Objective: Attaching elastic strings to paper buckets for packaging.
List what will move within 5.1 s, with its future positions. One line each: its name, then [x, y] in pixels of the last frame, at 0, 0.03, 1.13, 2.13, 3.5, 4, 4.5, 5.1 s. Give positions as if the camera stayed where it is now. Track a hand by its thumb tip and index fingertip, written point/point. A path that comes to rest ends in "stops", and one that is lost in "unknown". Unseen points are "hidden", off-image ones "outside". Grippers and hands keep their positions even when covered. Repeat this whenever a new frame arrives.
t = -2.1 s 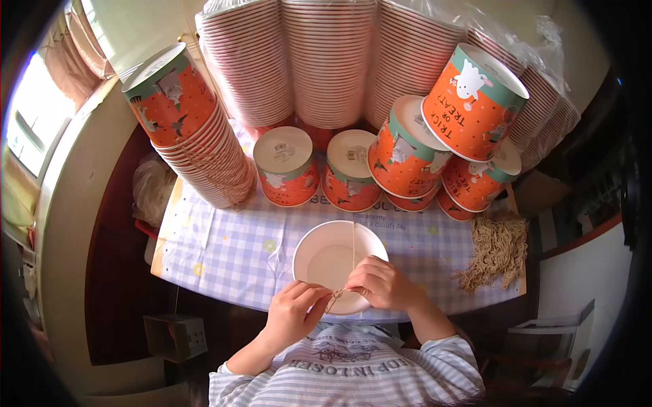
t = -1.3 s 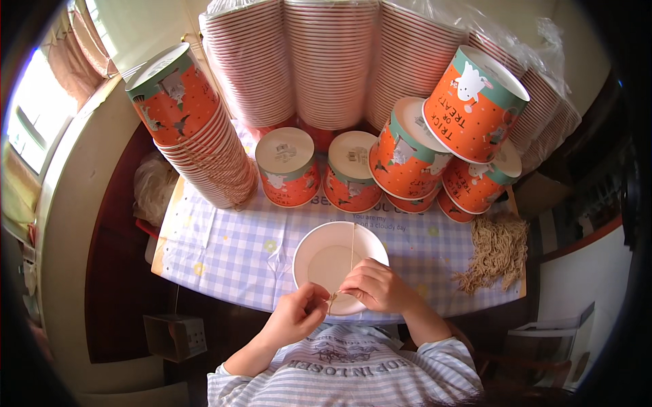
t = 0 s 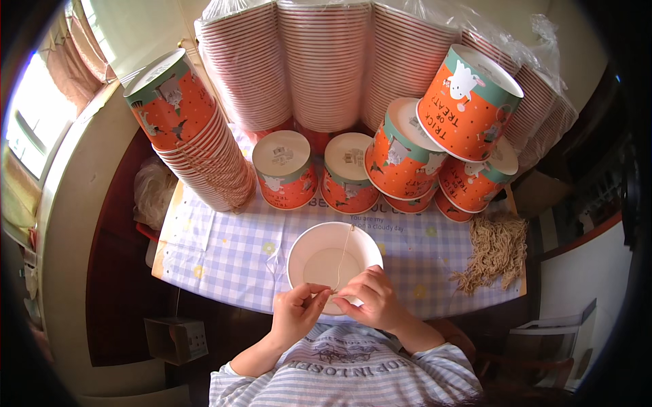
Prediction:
tan elastic string: [340, 268] [340, 268] [347, 258] [351, 258] [328, 287] [353, 251] [355, 251] [344, 275]
left hand: [325, 292]/[325, 291] [326, 292]/[326, 292] [324, 293]/[325, 292] [315, 287]/[314, 287] [307, 289]/[303, 287] [326, 293]/[325, 283] [328, 292]/[324, 288] [306, 303]/[301, 303]
right hand: [336, 300]/[344, 294] [335, 300]/[342, 294] [334, 294]/[335, 289] [335, 296]/[335, 292] [333, 293]/[332, 285] [338, 286]/[335, 284] [337, 287]/[338, 283] [351, 271]/[353, 271]

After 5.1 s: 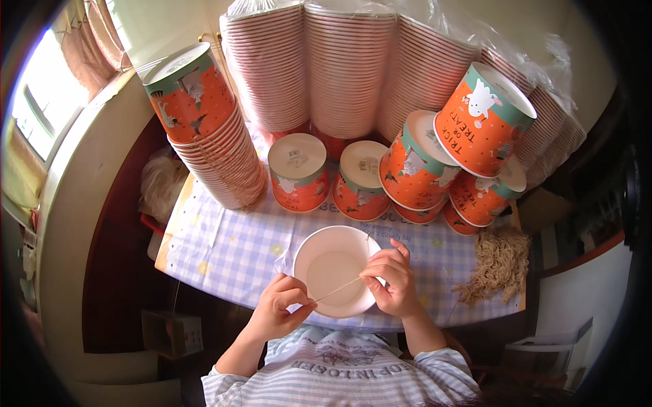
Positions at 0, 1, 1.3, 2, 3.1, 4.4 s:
orange Halloween paper bucket: [337, 270] [342, 270] [342, 271] [337, 266] [344, 260] [230, 236]
tan elastic string: [354, 280] [352, 286] [358, 287] [361, 282] [374, 273] [216, 217]
left hand: [315, 305]/[310, 305] [308, 320]/[307, 315] [321, 323]/[321, 314] [328, 320]/[329, 316] [317, 298]/[316, 299] [158, 184]/[173, 186]
right hand: [362, 277]/[365, 276] [323, 338]/[317, 334] [329, 330]/[327, 327] [334, 323]/[334, 321] [339, 325]/[332, 320] [326, 240]/[317, 211]

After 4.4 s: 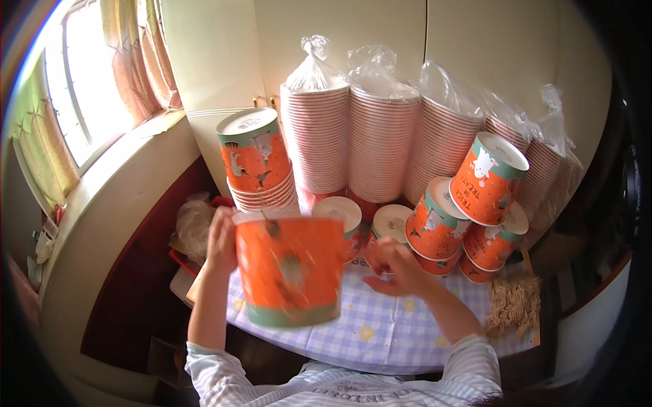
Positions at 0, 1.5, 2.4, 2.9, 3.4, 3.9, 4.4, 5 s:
orange Halloween paper bucket: [290, 269] [253, 146] stops
orange Halloween paper bucket: [341, 219] [341, 219] [341, 219] [339, 230] [351, 272] [402, 307] [407, 309] [417, 304]
left hand: [228, 220]/[239, 224] [222, 150]/[233, 146] [262, 221]/[252, 206] [328, 246]/[324, 235] [304, 262]/[305, 262] [367, 277]/[378, 282] [380, 279]/[387, 280] [378, 292]/[381, 286]
right hand: [364, 279]/[360, 254] [272, 170]/[286, 159] [329, 272]/[325, 267] [391, 347]/[393, 340] [394, 348]/[400, 340] [403, 348]/[421, 324] [421, 330]/[421, 321] [430, 329]/[436, 321]

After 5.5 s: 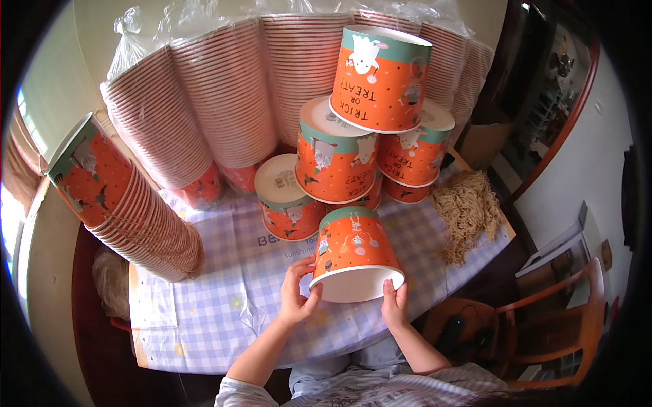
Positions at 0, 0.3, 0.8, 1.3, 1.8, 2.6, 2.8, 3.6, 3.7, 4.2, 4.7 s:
orange Halloween paper bucket: [356, 254] [348, 255] [351, 252] [351, 256] [350, 264] [344, 271] [340, 269] [344, 256] [345, 255] [346, 257] [346, 250]
tan elastic string: hidden hidden hidden hidden hidden hidden hidden [446, 265] [446, 277] [443, 288] [407, 284]
left hand: [319, 285]/[312, 267] [305, 273]/[301, 261] [311, 271]/[305, 262] [317, 284]/[306, 268] [331, 306]/[323, 293] [339, 315]/[332, 305] [332, 309]/[326, 301] [303, 288]/[302, 283] [305, 287]/[302, 281] [310, 287]/[305, 283] [304, 278]/[300, 268]
right hand: [386, 281]/[394, 263] [376, 296]/[394, 265] [365, 299]/[390, 267] [385, 285]/[382, 274] [389, 280]/[388, 268] [385, 282]/[381, 267] [380, 281]/[377, 268] [440, 275]/[446, 276] [452, 279]/[457, 280] [421, 315]/[419, 315] [392, 282]/[389, 282]

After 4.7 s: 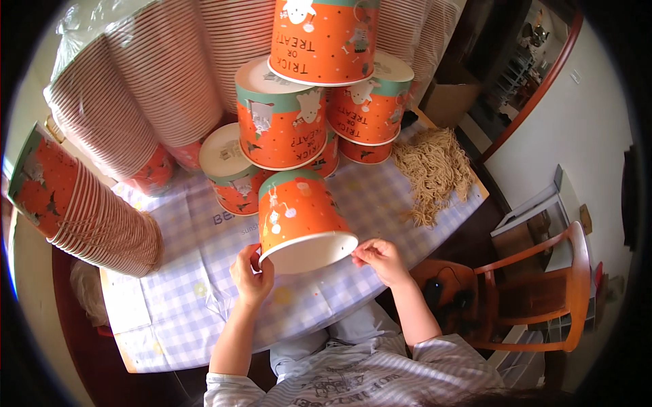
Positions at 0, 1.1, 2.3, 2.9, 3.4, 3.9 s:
orange Halloween paper bucket: [303, 221] [297, 216] [281, 215] stops
tan elastic string: [375, 251] [360, 247] [341, 245] stops
left hand: [263, 256]/[256, 245] [260, 247]/[251, 234] [253, 239]/[253, 236] stops
right hand: [358, 251]/[355, 250] [352, 239]/[354, 240] [332, 250]/[336, 243] [327, 251]/[330, 245] stops

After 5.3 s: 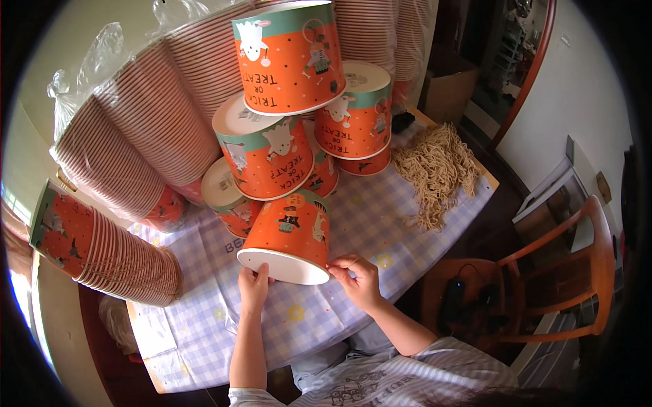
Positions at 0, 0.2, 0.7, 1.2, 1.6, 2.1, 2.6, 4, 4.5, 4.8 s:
orange Halloween paper bucket: [287, 237] [287, 237] [288, 236] [287, 233] [290, 233] [289, 234] [280, 271] [245, 276] stops
tan elastic string: [343, 261] [343, 264] [342, 261] [331, 265] [335, 267] [336, 267] [320, 272] [268, 233] [256, 236] [259, 247]
left hand: [265, 263]/[265, 261] [264, 263]/[263, 261] [280, 283]/[265, 286] [325, 261]/[327, 261] [329, 264]/[328, 259] [329, 286]/[329, 281] [288, 278]/[289, 278] [234, 246]/[234, 246] [255, 257]/[258, 257] [266, 264]/[260, 257]
right hand: [329, 269]/[331, 264] [327, 274]/[330, 265] [330, 268]/[334, 264] [332, 266]/[336, 261] [333, 267]/[336, 261] [331, 268]/[334, 251] [330, 272]/[333, 259] [241, 257]/[237, 239] [246, 220]/[248, 223] [258, 220]/[250, 249]

